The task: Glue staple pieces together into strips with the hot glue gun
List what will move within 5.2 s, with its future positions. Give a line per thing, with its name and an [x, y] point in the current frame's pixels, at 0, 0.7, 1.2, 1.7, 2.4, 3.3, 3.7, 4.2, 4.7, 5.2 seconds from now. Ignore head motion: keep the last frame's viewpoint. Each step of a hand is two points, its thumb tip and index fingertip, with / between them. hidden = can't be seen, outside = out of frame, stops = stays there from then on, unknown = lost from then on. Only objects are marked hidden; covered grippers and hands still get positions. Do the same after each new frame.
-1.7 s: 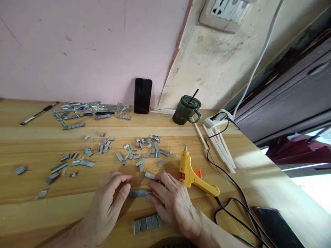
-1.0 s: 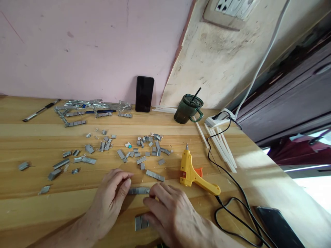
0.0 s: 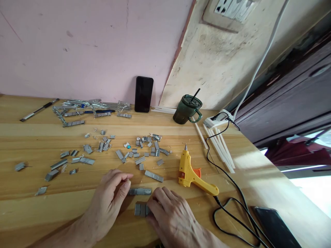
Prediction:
narrow staple strip: [140, 192] [139, 192] [140, 191] [138, 192] [138, 192] [140, 178] [135, 171] [131, 184] [131, 187] [133, 185]
wide staple strip: [143, 209] [147, 209] [147, 209] [147, 209] [147, 209] [147, 209] [145, 209] [143, 199] [143, 197] [144, 192]
left hand: [129, 180]/[133, 179] [135, 188]/[136, 183] [132, 183]/[132, 184] [129, 192]/[130, 187] [126, 192]/[128, 193] [134, 182]/[131, 184] [133, 182]/[133, 182] [131, 194]/[134, 193] [129, 193]/[132, 192] [131, 192]/[133, 193]
right hand: [152, 216]/[151, 212] [156, 196]/[151, 189] [152, 195]/[148, 190] [152, 194]/[148, 192] [152, 193]/[149, 192] [159, 188]/[157, 173] [148, 215]/[150, 208] [149, 205]/[149, 204] [148, 202]/[149, 200] [151, 196]/[150, 195]

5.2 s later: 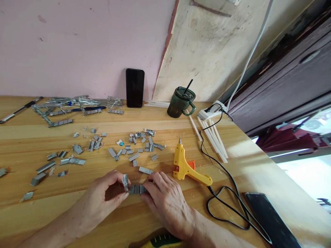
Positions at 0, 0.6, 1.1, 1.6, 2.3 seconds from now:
yellow hot glue gun: [186, 169] [186, 169] [185, 168] [187, 183] [163, 194]
narrow staple strip: [126, 183] [121, 175] [118, 174] [122, 180] [124, 180]
left hand: [125, 190]/[127, 190] [124, 185]/[125, 183] [123, 184]/[124, 182] [125, 187]/[124, 188] [123, 185]/[127, 187]
right hand: [146, 192]/[145, 191] [179, 173]/[175, 161] [188, 174]/[184, 161] [189, 195]/[177, 183] [166, 206]/[170, 219]

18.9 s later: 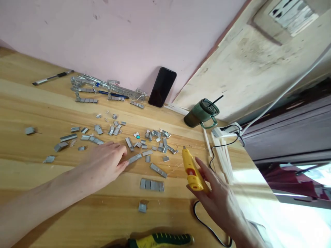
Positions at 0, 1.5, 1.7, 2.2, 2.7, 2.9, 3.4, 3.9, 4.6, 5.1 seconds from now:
yellow hot glue gun: [193, 174] [188, 170] [186, 171] [186, 171] [185, 170] [185, 170] [186, 173] stops
narrow staple strip: [134, 158] [133, 160] [133, 160] [135, 158] [139, 161] [141, 164] [142, 171] [141, 177] stops
left hand: [126, 159]/[122, 160] [129, 164]/[126, 163] [127, 162]/[126, 162] [130, 161]/[126, 162] [142, 162]/[139, 163] [143, 165]/[140, 167] [141, 177]/[140, 176] [141, 180]/[142, 178] stops
right hand: [191, 181]/[195, 159] [186, 176]/[192, 155] [188, 178]/[191, 157] [186, 178]/[191, 157] [185, 178]/[190, 159] [184, 179]/[190, 160] [196, 183]/[194, 168] [167, 194]/[166, 185] [161, 194]/[161, 190] [161, 194]/[161, 191]

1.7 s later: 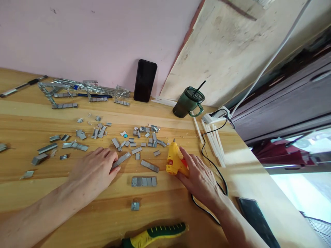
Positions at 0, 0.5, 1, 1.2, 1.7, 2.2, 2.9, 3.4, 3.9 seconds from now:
narrow staple strip: [121, 161] [122, 159] [123, 161] [125, 164] [128, 170] [129, 176] [129, 178] stops
left hand: [116, 164]/[114, 164] [117, 163]/[113, 165] [126, 161]/[126, 163] [128, 165]/[127, 167] [128, 176]/[128, 176] [130, 180]/[132, 178] stops
right hand: [179, 169]/[179, 147] [178, 169]/[180, 148] [177, 169]/[179, 150] [176, 170]/[179, 151] [184, 172]/[182, 158] [159, 188]/[157, 179] [154, 189]/[153, 185] stops

